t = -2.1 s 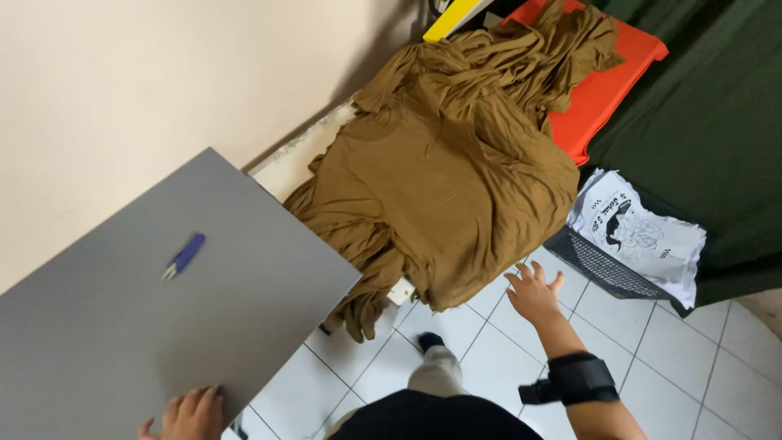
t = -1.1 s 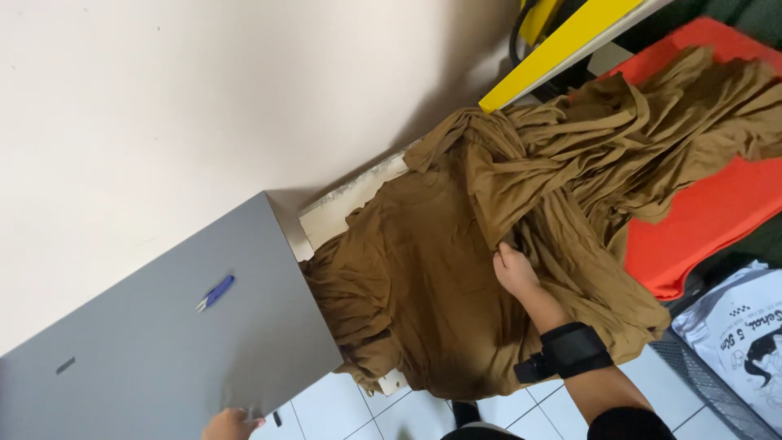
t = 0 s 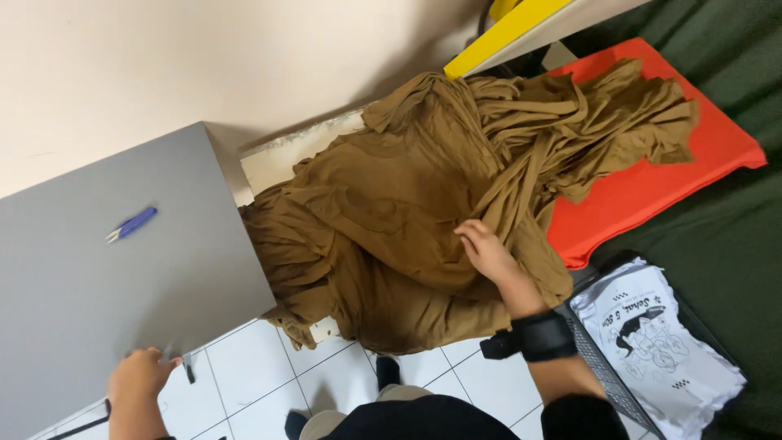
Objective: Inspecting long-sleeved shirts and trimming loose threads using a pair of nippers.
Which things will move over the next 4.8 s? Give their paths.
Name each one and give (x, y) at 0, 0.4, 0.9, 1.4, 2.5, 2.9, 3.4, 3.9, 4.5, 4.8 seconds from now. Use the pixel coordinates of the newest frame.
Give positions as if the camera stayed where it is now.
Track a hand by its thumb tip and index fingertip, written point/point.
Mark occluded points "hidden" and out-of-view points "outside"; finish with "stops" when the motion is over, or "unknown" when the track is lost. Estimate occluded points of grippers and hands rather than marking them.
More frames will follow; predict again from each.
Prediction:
brown long-sleeved shirt: (428, 226) (405, 223) (413, 236) (358, 311) outside outside outside outside outside outside
blue thread nippers: (132, 225) (132, 225) (132, 225) (132, 225) (132, 225) (132, 225) (132, 225) (132, 225) (108, 252) (171, 235)
left hand: (181, 362)/(159, 361) (174, 361)/(151, 352) (250, 334)/(228, 290) (318, 350)/(342, 313) outside outside outside outside outside outside
right hand: (465, 241)/(463, 229) (437, 243)/(435, 237) (370, 326)/(366, 328) outside/(384, 428) (377, 358)/(361, 356) (194, 380)/(165, 377) outside outside outside (69, 248)/(64, 243)

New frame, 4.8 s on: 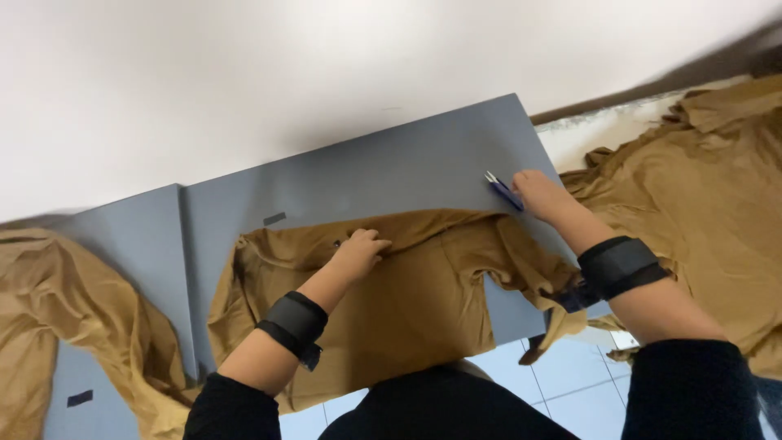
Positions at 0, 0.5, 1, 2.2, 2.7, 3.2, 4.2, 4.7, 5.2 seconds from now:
blue thread nippers: (503, 191) (515, 189) (487, 211) (408, 219) (405, 215) (445, 223) (481, 261) (495, 238) (500, 233)
left hand: (380, 259)/(389, 240) (379, 245)/(377, 245) (382, 250)/(385, 243) (376, 240)/(370, 237) (376, 235)/(371, 233) (357, 270)/(350, 270) outside (267, 431)/(252, 426) (22, 373)/(33, 372)
right hand: (518, 189)/(517, 183) (521, 207)/(528, 192) (500, 236)/(495, 217) (406, 245)/(406, 235) (402, 242)/(405, 234) (439, 253)/(436, 242) (468, 291)/(465, 280) (479, 268)/(481, 252) (487, 262)/(489, 247)

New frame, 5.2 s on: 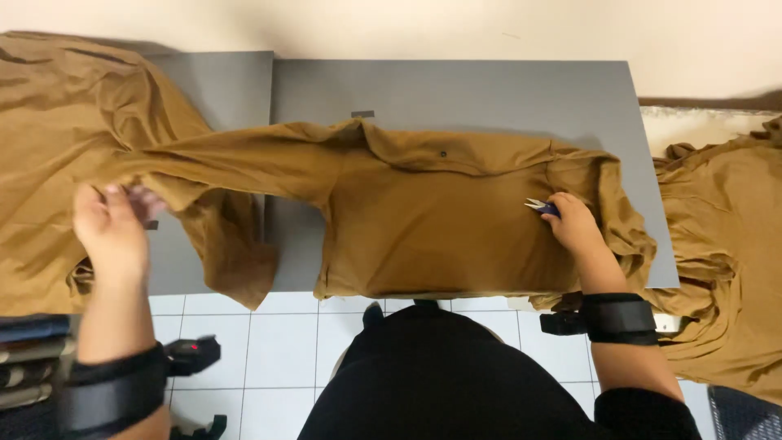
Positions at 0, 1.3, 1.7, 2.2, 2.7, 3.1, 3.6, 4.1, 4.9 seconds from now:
brown long-sleeved shirt: (440, 226) (435, 222) (439, 224) (454, 222) (470, 221) (468, 214) (469, 206) (440, 210) (436, 211)
blue thread nippers: (544, 208) (542, 200) (544, 202) (532, 198) (549, 213) (607, 185) (601, 147) (499, 123) (447, 96)
left hand: (120, 191)/(128, 193) (350, 169)/(349, 116) (342, 167)/(350, 119) (457, 169)/(468, 167) (455, 151)/(466, 105) (458, 143)/(470, 100) (447, 116)/(445, 114) (425, 117)/(431, 118) (416, 90)/(417, 91)
right hand: (543, 215)/(549, 201) (541, 207)/(546, 192) (543, 209)/(549, 194) (533, 206)/(538, 192) (551, 220)/(554, 208) (609, 193)/(614, 180) (607, 155)/(605, 141) (511, 127)/(510, 119) (452, 103)/(457, 95)

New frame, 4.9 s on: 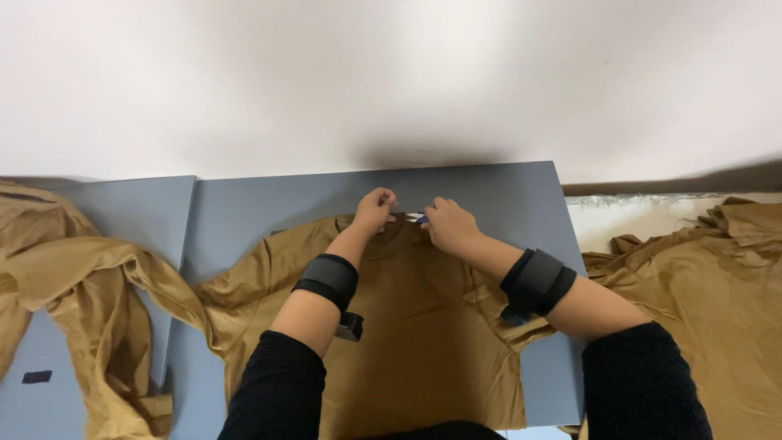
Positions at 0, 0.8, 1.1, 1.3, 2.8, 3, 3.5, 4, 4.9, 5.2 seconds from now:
brown long-sleeved shirt: (403, 342) (404, 342) (398, 340) (398, 340) (406, 347) (405, 343) (396, 329) (377, 347) (375, 340) (375, 332)
blue thread nippers: (419, 219) (418, 213) (429, 206) (469, 203) (637, 351) (654, 279) (564, 306) (486, 397) (488, 331) (483, 310)
left hand: (394, 198)/(395, 197) (399, 195)/(402, 197) (394, 195)/(393, 194) (374, 203)/(370, 202) (351, 369)/(351, 289) (349, 343)/(351, 265) (337, 291)/(343, 265) (271, 434)/(281, 368) (276, 367)/(287, 308) (280, 350)/(290, 292)
right hand: (424, 227)/(430, 218) (423, 220)/(430, 216) (429, 213)/(436, 205) (468, 210)/(475, 204) (635, 362)/(642, 347) (649, 292)/(662, 279) (568, 316)/(562, 291) (483, 414)/(479, 371) (488, 348)/(474, 305) (483, 333)/(472, 289)

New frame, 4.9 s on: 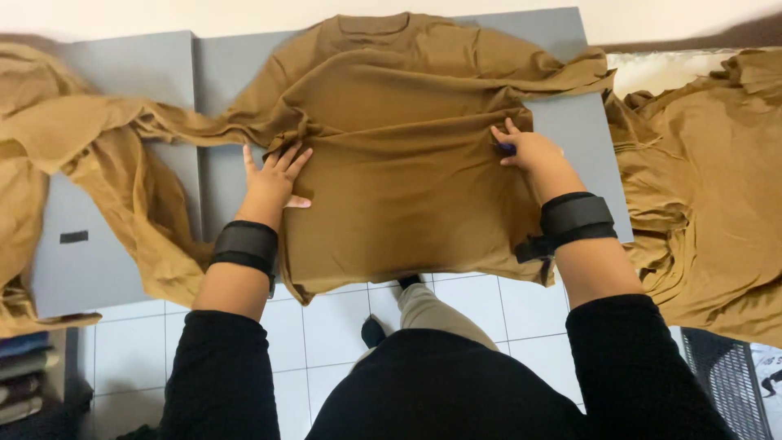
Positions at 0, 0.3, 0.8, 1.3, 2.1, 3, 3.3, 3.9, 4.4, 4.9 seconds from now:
brown long-sleeved shirt: (403, 159) (401, 155) (396, 153) (398, 136) (411, 124) (399, 139) (396, 146) stops
blue thread nippers: (505, 149) (498, 131) (489, 125) (499, 192) (509, 145) (353, 242) (352, 245) (346, 246) (345, 252) (351, 255)
left hand: (309, 208)/(309, 149) (308, 194)/(308, 135) (311, 208)/(314, 180) (315, 235)/(316, 200) (305, 204)/(311, 196) (324, 255)/(330, 213) (325, 255)/(333, 213) stops
right hand: (505, 166)/(489, 127) (500, 152)/(486, 114) (494, 146)/(481, 110) (495, 215)/(503, 170) (505, 171)/(510, 119) (362, 245)/(347, 233) (361, 244)/(342, 236) (358, 244)/(338, 238) (356, 252)/(339, 248) (364, 253)/(344, 250)

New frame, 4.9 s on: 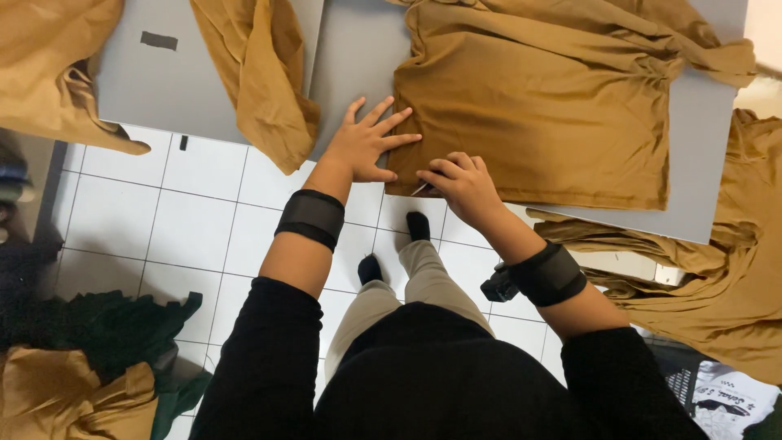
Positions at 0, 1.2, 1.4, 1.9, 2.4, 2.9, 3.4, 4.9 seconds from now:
brown long-sleeved shirt: (532, 83) (535, 85) (536, 85) (535, 84) (537, 81) (536, 78) (535, 78) (562, 79)
blue thread nippers: (424, 187) (432, 252) (421, 226) (417, 206) (411, 201) (402, 196) (412, 201) (567, 227)
left hand: (391, 178)/(417, 138) (395, 176)/(418, 136) (394, 175)/(419, 135) (394, 174)/(419, 134) (394, 174)/(419, 134) (393, 171)/(418, 132) (393, 172)/(418, 131) (407, 169)/(433, 127)
right hand: (437, 188)/(419, 179) (434, 246)/(424, 243) (422, 241)/(419, 222) (416, 214)/(417, 202) (414, 213)/(416, 192) (404, 208)/(406, 192) (410, 211)/(414, 198) (558, 234)/(565, 215)

